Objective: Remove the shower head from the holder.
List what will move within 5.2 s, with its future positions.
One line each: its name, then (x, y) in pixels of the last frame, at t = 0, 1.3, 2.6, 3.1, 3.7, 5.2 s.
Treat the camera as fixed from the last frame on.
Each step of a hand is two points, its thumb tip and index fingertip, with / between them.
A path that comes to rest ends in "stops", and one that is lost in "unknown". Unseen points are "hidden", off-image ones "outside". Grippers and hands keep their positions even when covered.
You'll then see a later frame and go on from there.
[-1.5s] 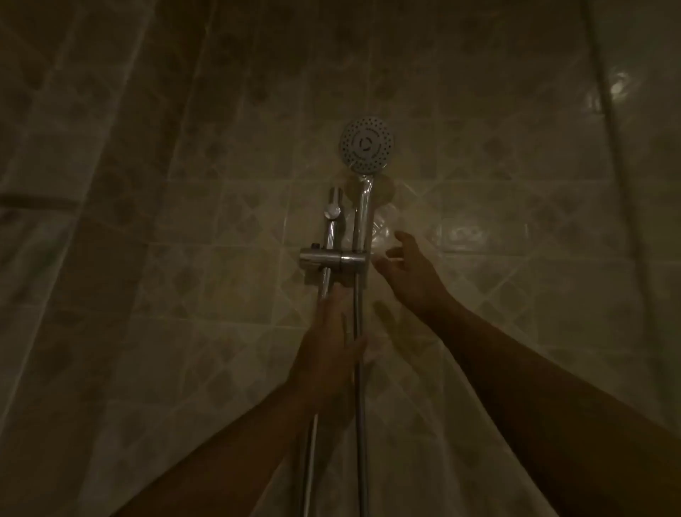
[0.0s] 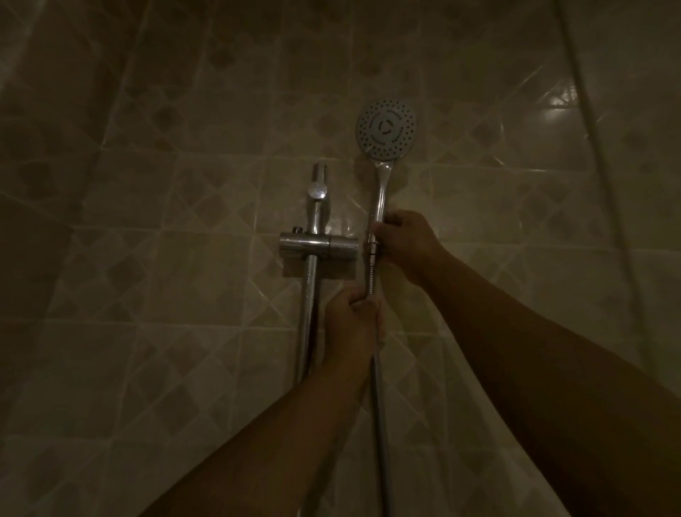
chrome handheld shower head: (383, 163) outside hidden hidden hidden hidden
metal shower hose: (379, 400) outside hidden hidden hidden hidden
left hand: (371, 300)/(381, 302) outside unknown
right hand: (372, 230)/(370, 233) outside unknown

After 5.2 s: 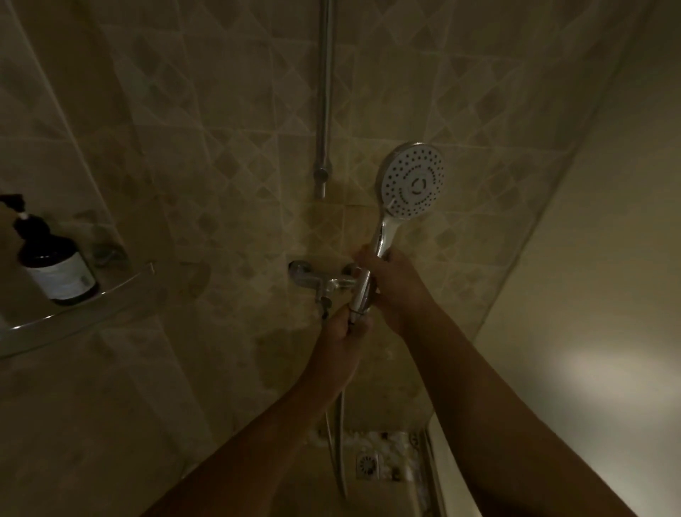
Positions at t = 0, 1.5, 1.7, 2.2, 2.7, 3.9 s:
chrome handheld shower head: (392, 222) (385, 221) (374, 215) (386, 219) (384, 224) (381, 229)
metal shower hose: (340, 448) (335, 430) (334, 424) (337, 420) (340, 426) (339, 432)

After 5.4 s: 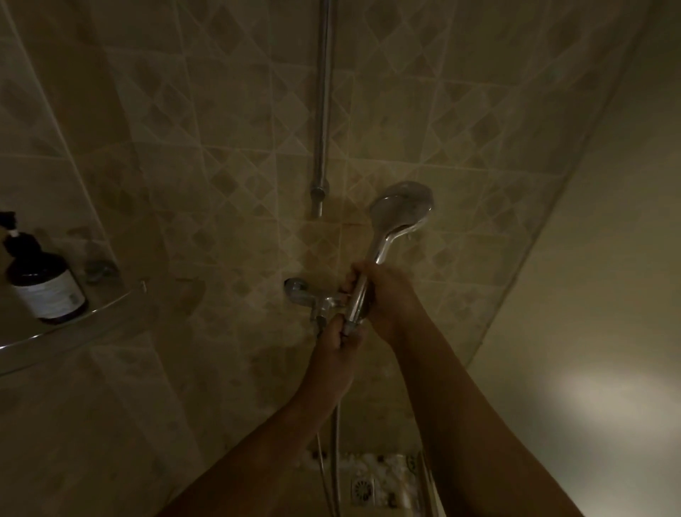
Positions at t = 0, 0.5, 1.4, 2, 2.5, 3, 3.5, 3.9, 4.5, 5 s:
chrome handheld shower head: (384, 241) (398, 244) (396, 241) (382, 251) (386, 244) (392, 223) (385, 208) (379, 208) (378, 210) (379, 215)
metal shower hose: (336, 453) (336, 444) (331, 450) (338, 458) (339, 455) (341, 434) (349, 414) (346, 403) (344, 407) (337, 411)
left hand: (363, 325)/(367, 321) (374, 331)/(378, 332) (369, 334)/(371, 333) (366, 337)/(370, 332) (367, 330)/(371, 329) (370, 305)/(373, 301) (370, 282)/(371, 291) (372, 288)/(370, 293) stops
right hand: (353, 268)/(349, 275) (365, 256)/(374, 278) (361, 256)/(368, 276) (348, 283)/(347, 294) (353, 272)/(353, 280) (357, 247)/(364, 254) (357, 228)/(360, 237) (351, 230)/(354, 236) (348, 246)/(352, 250) (356, 238)/(358, 247)

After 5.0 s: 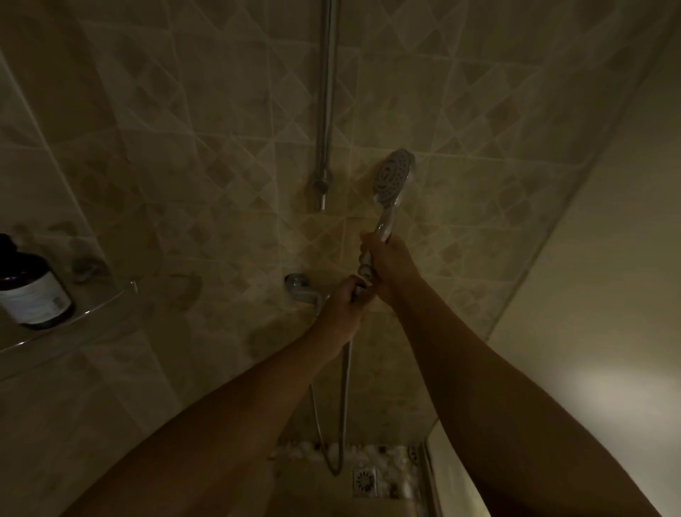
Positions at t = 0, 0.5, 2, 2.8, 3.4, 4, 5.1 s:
chrome handheld shower head: (388, 210) (391, 191) (412, 167) outside outside outside outside
metal shower hose: (344, 421) (348, 403) (394, 338) (376, 123) outside outside outside
left hand: (376, 286)/(373, 294) (378, 282)/(379, 285) (393, 226)/(373, 204) (396, 43)/(402, 50) outside outside outside
right hand: (362, 235)/(365, 244) (368, 230)/(376, 224) (386, 208)/(387, 218) outside outside outside outside

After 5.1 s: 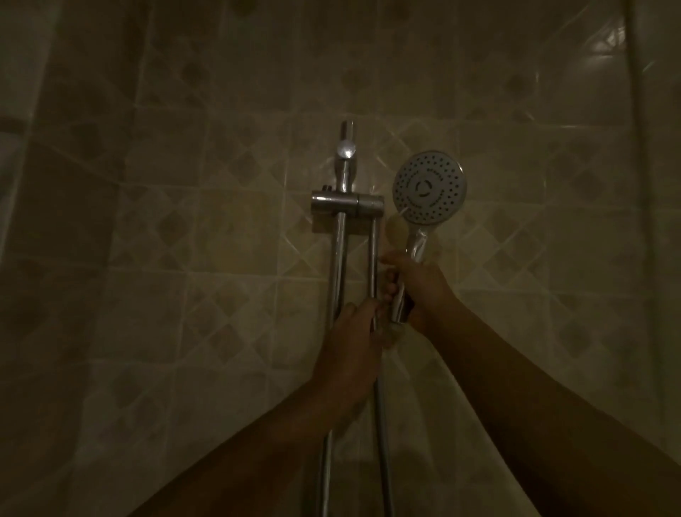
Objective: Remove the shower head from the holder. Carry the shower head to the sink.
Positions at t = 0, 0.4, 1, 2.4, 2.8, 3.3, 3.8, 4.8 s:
chrome handheld shower head: (420, 227) (418, 381) outside outside outside hidden hidden hidden
metal shower hose: (378, 394) outside outside outside outside hidden hidden hidden
left hand: (384, 324)/(389, 315) (387, 508)/(395, 487) outside outside unknown
right hand: (381, 254)/(385, 270) (374, 408)/(370, 428) outside outside outside unknown

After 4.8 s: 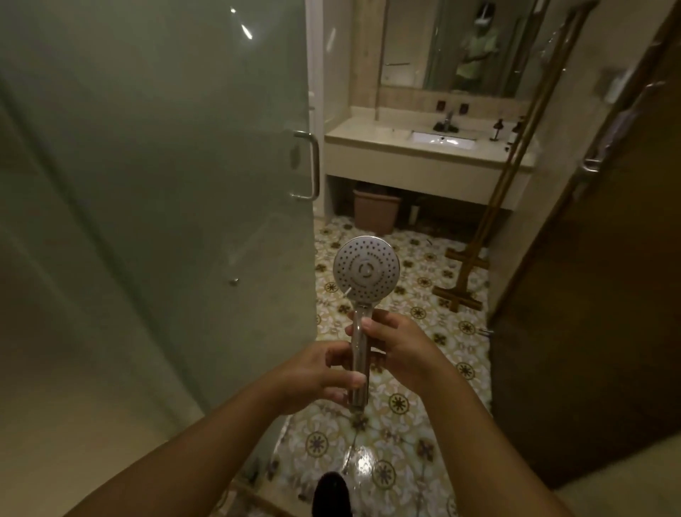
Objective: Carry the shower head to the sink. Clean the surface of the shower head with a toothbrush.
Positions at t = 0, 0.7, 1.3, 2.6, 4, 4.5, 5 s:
chrome handheld shower head: (364, 307) (398, 181) (419, 147) (400, 112) (384, 116) (379, 124) (380, 126)
left hand: (364, 380)/(371, 359) (399, 213)/(404, 211) (419, 167)/(421, 165) (401, 122)/(402, 122) (383, 117)/(386, 119) (381, 127)/(383, 127) (380, 129)/(383, 129)
right hand: (362, 319)/(352, 316) (396, 191)/(391, 192) (417, 155)/(413, 156) (399, 116)/(397, 116) (388, 116)/(387, 118) (389, 133)/(395, 135) (395, 130)/(395, 131)

